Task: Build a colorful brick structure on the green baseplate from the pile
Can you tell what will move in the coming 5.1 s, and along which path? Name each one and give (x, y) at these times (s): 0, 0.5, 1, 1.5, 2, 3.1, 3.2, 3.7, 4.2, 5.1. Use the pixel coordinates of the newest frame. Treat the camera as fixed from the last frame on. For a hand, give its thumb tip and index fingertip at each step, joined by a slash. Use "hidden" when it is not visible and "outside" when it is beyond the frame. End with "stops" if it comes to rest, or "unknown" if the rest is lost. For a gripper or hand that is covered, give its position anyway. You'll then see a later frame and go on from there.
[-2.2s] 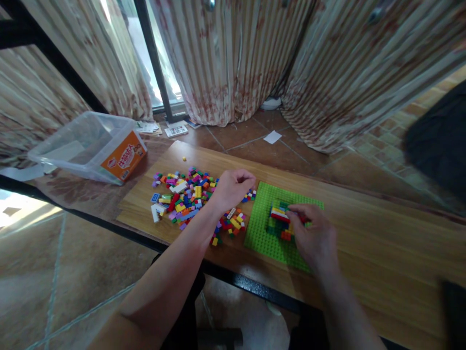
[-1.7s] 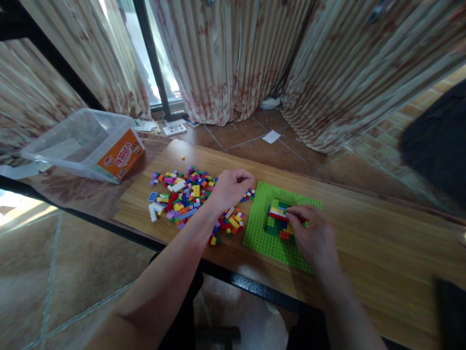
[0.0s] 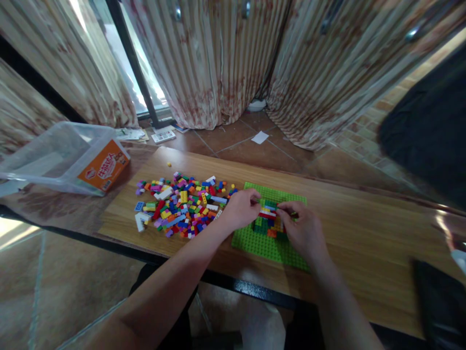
right hand: (279, 209)/(277, 209) (276, 210)/(271, 212) (275, 209)/(270, 212) (276, 209)/(271, 209) (275, 210)/(270, 207) (292, 199)/(288, 199) (292, 200)/(288, 199) (286, 202)/(283, 202) (278, 207)/(274, 205) (276, 211)/(268, 204)

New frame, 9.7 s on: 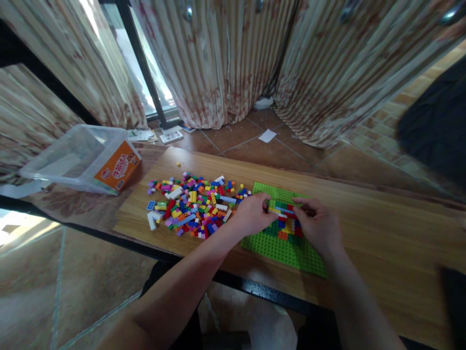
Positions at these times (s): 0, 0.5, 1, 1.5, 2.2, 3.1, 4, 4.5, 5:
long light blue brick: (229, 199) (230, 200) (231, 201) (253, 196) (276, 206) (287, 223) stops
left hand: (277, 215)/(273, 203) (246, 189)/(248, 182) (223, 203)/(234, 196) (249, 198)/(259, 198) (277, 208)/(282, 199) (267, 205)/(270, 199) stops
right hand: (295, 207)/(291, 201) (291, 208)/(287, 203) (290, 205)/(287, 203) (304, 199)/(300, 197) (270, 217)/(275, 197) (285, 231)/(281, 213) (297, 207)/(299, 200) (288, 206)/(291, 198) (286, 206)/(288, 199)

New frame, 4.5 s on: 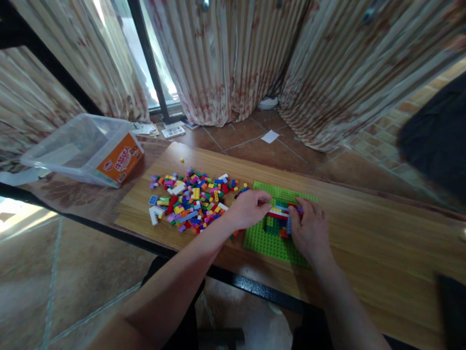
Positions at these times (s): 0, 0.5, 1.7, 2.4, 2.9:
left hand: (270, 206)/(273, 203) (270, 207)/(272, 203) (272, 209)/(274, 204) (271, 212)/(274, 205) (274, 218)/(278, 209)
right hand: (291, 208)/(294, 200) (289, 208)/(290, 200) (302, 203)/(294, 200) (293, 208)/(288, 202) (293, 208)/(288, 204)

